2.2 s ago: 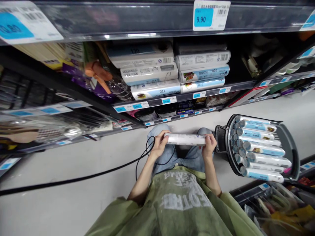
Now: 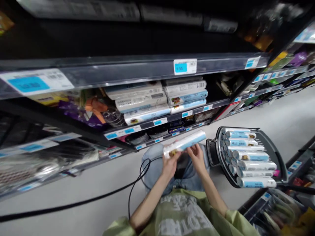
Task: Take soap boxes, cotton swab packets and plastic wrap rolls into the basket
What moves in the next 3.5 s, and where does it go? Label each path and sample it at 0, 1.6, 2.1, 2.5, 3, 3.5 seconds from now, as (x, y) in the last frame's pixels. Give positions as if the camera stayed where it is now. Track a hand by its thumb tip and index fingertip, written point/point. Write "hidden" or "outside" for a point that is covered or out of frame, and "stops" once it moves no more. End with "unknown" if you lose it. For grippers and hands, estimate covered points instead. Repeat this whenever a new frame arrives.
white and blue plastic wrap roll: (185, 144) (240, 50) (232, 36) (227, 35) stops
right hand: (187, 148)/(187, 144) (257, 52)/(251, 41) (251, 35)/(251, 7) (314, 55)/(312, 41) (274, 154)/(274, 149) (261, 162)/(256, 154)

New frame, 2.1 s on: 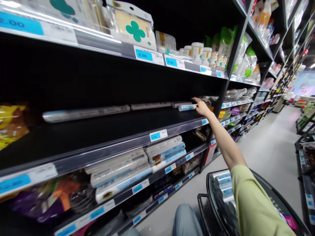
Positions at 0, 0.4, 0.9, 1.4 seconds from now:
right hand: (197, 107)/(192, 98) (226, 116)/(222, 111) (261, 190)/(259, 184) (261, 206)/(252, 196)

